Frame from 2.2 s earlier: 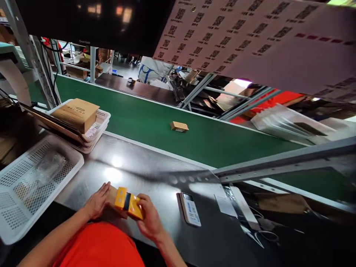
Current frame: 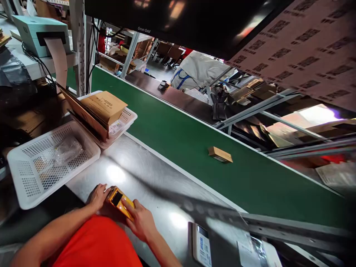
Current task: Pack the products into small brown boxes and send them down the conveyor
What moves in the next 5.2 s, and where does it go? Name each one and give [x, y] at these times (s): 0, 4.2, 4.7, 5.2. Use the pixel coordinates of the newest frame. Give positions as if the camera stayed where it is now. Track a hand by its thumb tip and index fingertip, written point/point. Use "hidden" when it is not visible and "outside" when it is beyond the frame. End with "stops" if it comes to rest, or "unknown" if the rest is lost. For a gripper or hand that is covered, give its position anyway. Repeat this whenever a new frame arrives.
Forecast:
small brown cardboard box: [108, 205] [143, 189] stops
clear bubble wrap bag: [68, 149] [50, 145] [17, 167] [63, 158]
small white product box: hidden [75, 142] [81, 151] [91, 164]
left hand: [108, 188]/[109, 189] [52, 145]/[58, 147] [4, 164]/[16, 166] [63, 169]/[67, 167]
right hand: [130, 218]/[121, 199] [116, 167]/[111, 163] unknown

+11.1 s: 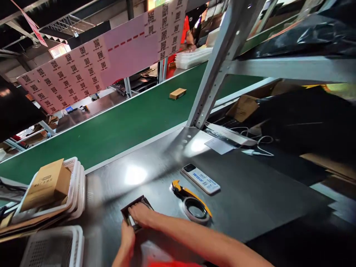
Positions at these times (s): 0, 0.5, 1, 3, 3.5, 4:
yellow tape dispenser: [190, 202] [190, 202] [190, 202] [147, 261] [150, 259] [149, 263]
small brown cardboard box: [137, 212] [138, 212] [139, 220] outside outside hidden
clear bubble wrap bag: [132, 219] [135, 214] [141, 220] hidden hidden hidden
left hand: [138, 217]/[135, 213] [134, 221]/[126, 212] [130, 219]/[126, 214] outside/[147, 250] [132, 247]/[141, 258] unknown
right hand: [138, 221]/[133, 218] [138, 228]/[133, 225] unknown

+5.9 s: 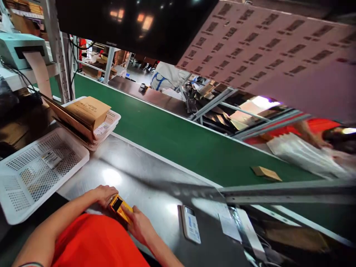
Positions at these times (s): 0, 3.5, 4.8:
yellow tape dispenser: [121, 208] [237, 264] [237, 264]
small brown cardboard box: [110, 208] outside outside
white shipping label: [51, 159] [118, 179] hidden
left hand: [106, 211]/[118, 197] [108, 191]/[114, 192] [128, 187]/[124, 189]

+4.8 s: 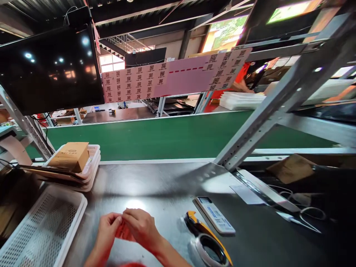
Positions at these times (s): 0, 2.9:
small brown cardboard box: [126, 232] [135, 220]
left hand: [123, 215]/[125, 220] [128, 247]/[130, 250]
right hand: [124, 216]/[120, 218] [134, 222]/[134, 208]

